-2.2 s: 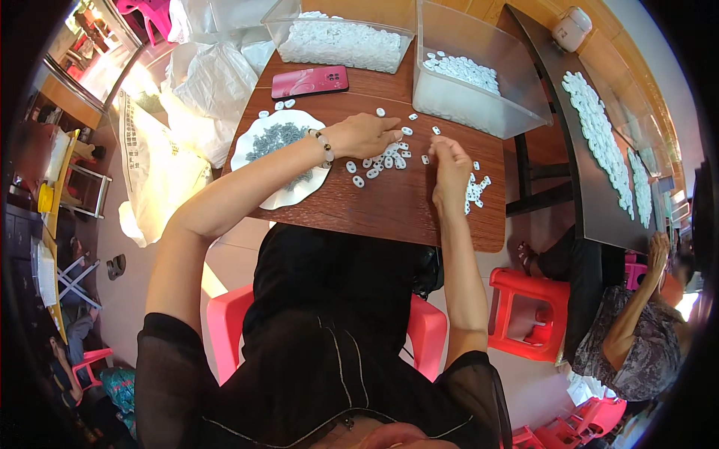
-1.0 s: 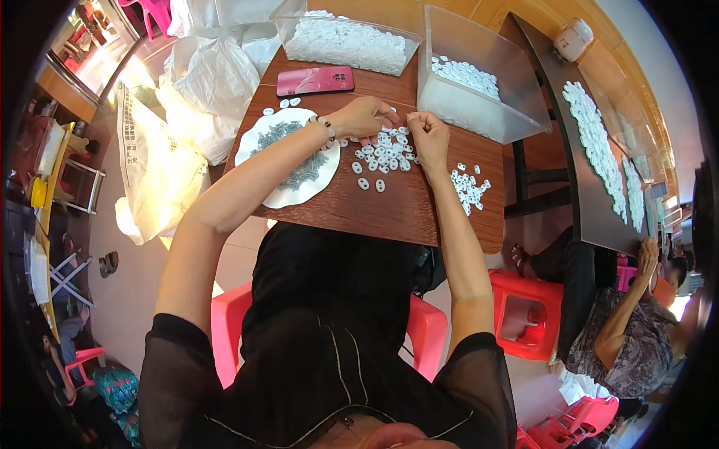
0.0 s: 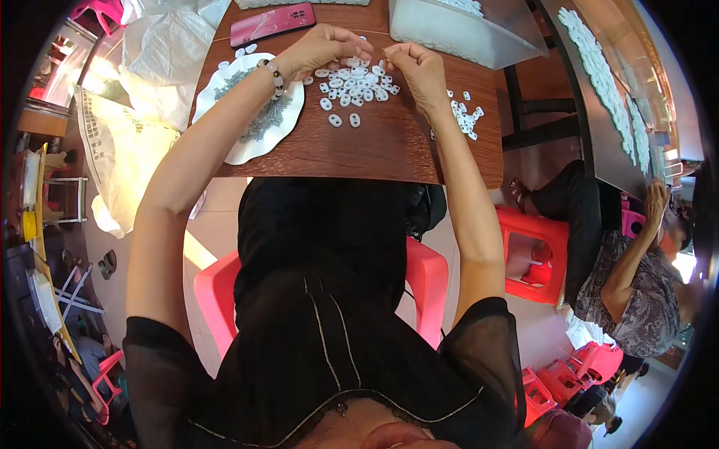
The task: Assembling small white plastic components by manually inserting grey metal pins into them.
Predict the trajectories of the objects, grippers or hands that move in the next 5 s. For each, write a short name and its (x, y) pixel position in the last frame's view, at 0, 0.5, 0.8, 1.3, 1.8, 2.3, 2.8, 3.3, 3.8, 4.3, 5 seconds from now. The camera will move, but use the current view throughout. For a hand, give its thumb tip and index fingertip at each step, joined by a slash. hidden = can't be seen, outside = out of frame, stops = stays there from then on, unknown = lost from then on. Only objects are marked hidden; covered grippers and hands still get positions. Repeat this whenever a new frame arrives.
small white plastic insert: hidden hidden hidden hidden hidden (372, 156) (365, 170) (355, 172) stops
left hand: (360, 56)/(371, 53) (356, 38)/(362, 37) (362, 57)/(370, 52) (347, 127)/(351, 129) (338, 159)/(346, 169) (336, 165)/(342, 170) (345, 172)/(350, 174) (343, 169)/(348, 172) (347, 172)/(350, 175) (346, 174)/(348, 178) (338, 166)/(351, 177)
right hand: (390, 52)/(384, 54) (399, 46)/(393, 47) (383, 55)/(379, 59) (362, 136)/(363, 129) (359, 167)/(356, 163) (367, 165)/(369, 151) (366, 174)/(363, 168) (363, 173)/(359, 174) (366, 176)/(369, 178) (359, 180)/(365, 184) (363, 173)/(363, 181)

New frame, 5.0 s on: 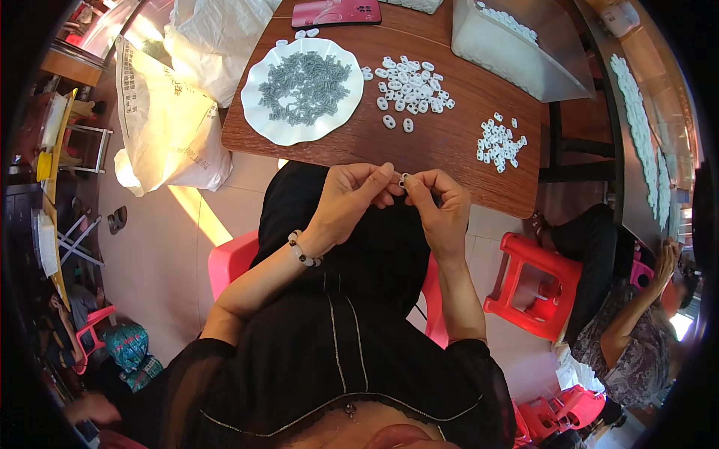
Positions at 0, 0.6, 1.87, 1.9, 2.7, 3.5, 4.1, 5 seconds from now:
white oval two-hole plastic shell: (408, 125) (408, 125) (408, 125) (408, 125) (408, 125) (408, 127) (414, 169) (404, 180)
small white plastic insert: (403, 180) (401, 181) (401, 181) (402, 181) (399, 181) (434, 183) (435, 182) (403, 191)
grey metal pin: hidden hidden (393, 177) (394, 177) hidden (427, 177) (429, 176) hidden
left hand: (390, 168)/(399, 181) (389, 176)/(394, 179) (377, 167)/(390, 180) (375, 166)/(389, 179) (388, 175)/(394, 180) (409, 135)/(409, 120) (408, 157)/(414, 156) (400, 181)/(404, 179)
right hand: (411, 179)/(409, 187) (409, 180)/(407, 188) (408, 180)/(406, 186) (408, 181)/(406, 186) (406, 181)/(406, 188) (440, 183)/(438, 188) (441, 182)/(436, 187) (413, 190)/(408, 195)

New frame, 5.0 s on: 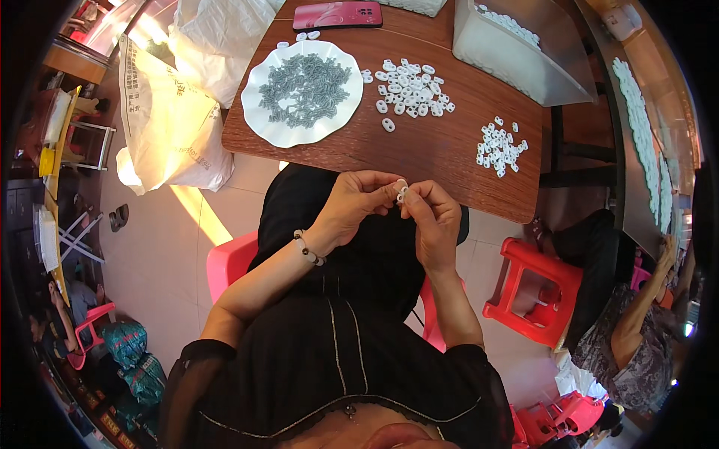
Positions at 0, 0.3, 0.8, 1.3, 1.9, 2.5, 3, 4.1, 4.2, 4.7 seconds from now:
white oval two-hole plastic shell: (402, 184) (402, 181) (390, 179) (393, 182) (395, 188) (401, 203) (400, 205) (403, 211) (404, 211) (408, 218)
small white plastic insert: (401, 195) (399, 195) (409, 192) (406, 193) (400, 195) (408, 208) (406, 209) (410, 216) (410, 216) hidden
left hand: (398, 185)/(402, 183) (397, 185)/(406, 176) (378, 176)/(390, 171) (381, 181)/(391, 174) (387, 189)/(395, 183) (390, 197)/(396, 203) (394, 197)/(397, 208) (395, 210)/(402, 215) (396, 209)/(404, 216) (398, 216)/(404, 223)
right hand: (411, 194)/(406, 199) (407, 195)/(404, 201) (416, 191)/(415, 201) (411, 192)/(413, 203) (403, 199)/(406, 199) (406, 215)/(394, 188) (403, 214)/(394, 184) (406, 231)/(391, 198) (405, 231)/(391, 199) (405, 234)/(392, 206)

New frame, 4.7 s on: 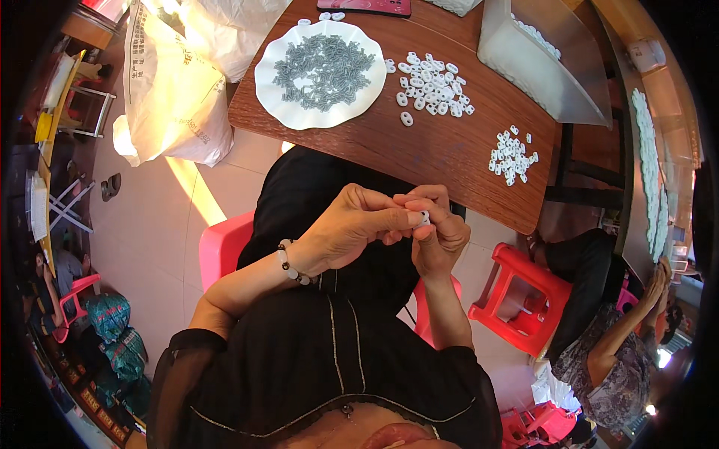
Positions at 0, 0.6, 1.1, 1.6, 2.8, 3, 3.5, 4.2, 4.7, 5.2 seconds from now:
white oval two-hole plastic shell: (424, 218) (424, 192) (433, 184) (452, 167) hidden hidden hidden hidden hidden hidden
left hand: (412, 214)/(416, 222) (409, 188)/(419, 195) (421, 182)/(429, 186) (442, 160)/(449, 170) (377, 159)/(385, 175) (379, 160)/(386, 177) (381, 163)/(390, 176) (323, 84)/(323, 79) (322, 65)/(322, 63) (359, 88)/(360, 104)
right hand: (418, 234)/(405, 202) (437, 207)/(412, 171) (435, 196)/(419, 161) (455, 177)/(443, 141) (454, 104)/(456, 98) (438, 116)/(444, 107) (434, 117)/(443, 111) (402, 163)/(406, 151) (391, 130)/(394, 124) (361, 109)/(365, 98)

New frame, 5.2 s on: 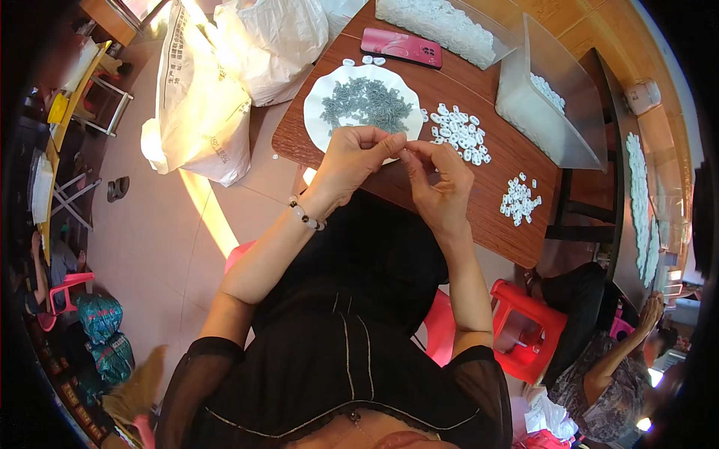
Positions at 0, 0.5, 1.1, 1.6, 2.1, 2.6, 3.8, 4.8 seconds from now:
small white plastic insert: hidden hidden (425, 192) (423, 194) (427, 203) (425, 206) (427, 206) (432, 208)
left hand: (405, 136)/(402, 150) (409, 162)/(410, 171) (414, 182)/(417, 185) (414, 188)/(418, 193) (415, 195)/(418, 200) (419, 200)/(417, 204) (413, 189)/(420, 205) (424, 204)/(426, 203)
right hand: (404, 155)/(410, 146) (421, 174)/(422, 167) (430, 193)/(426, 186) (429, 196)/(427, 197) (434, 205)/(435, 208) (432, 207)/(435, 210) stops

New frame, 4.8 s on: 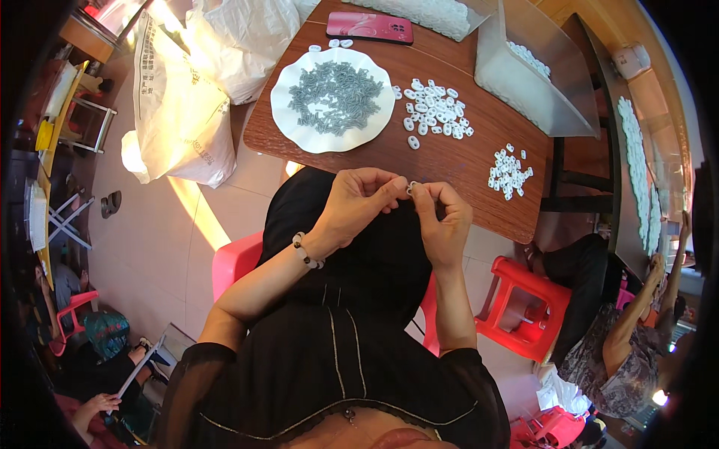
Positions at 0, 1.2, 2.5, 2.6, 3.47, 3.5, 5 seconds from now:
white oval two-hole plastic shell: (413, 143) (424, 184) (428, 200) (429, 200) (418, 192) (418, 192) (421, 205)
small white plastic insert: (412, 187) (441, 199) (434, 202) (434, 203) (429, 203) (429, 203) (424, 210)
grey metal pin: (407, 186) (434, 193) hidden hidden (423, 198) (423, 199) hidden
left hand: (402, 184)/(405, 183) (419, 177)/(427, 180) (425, 200)/(426, 202) (424, 201)/(426, 202) (407, 189)/(416, 194) (406, 189)/(415, 194) (415, 199)/(417, 209)
right hand: (417, 189)/(416, 194) (447, 199)/(444, 207) (443, 198)/(435, 210) (441, 200)/(433, 210) (435, 200)/(437, 215) (435, 201)/(437, 215) (426, 210)/(409, 189)

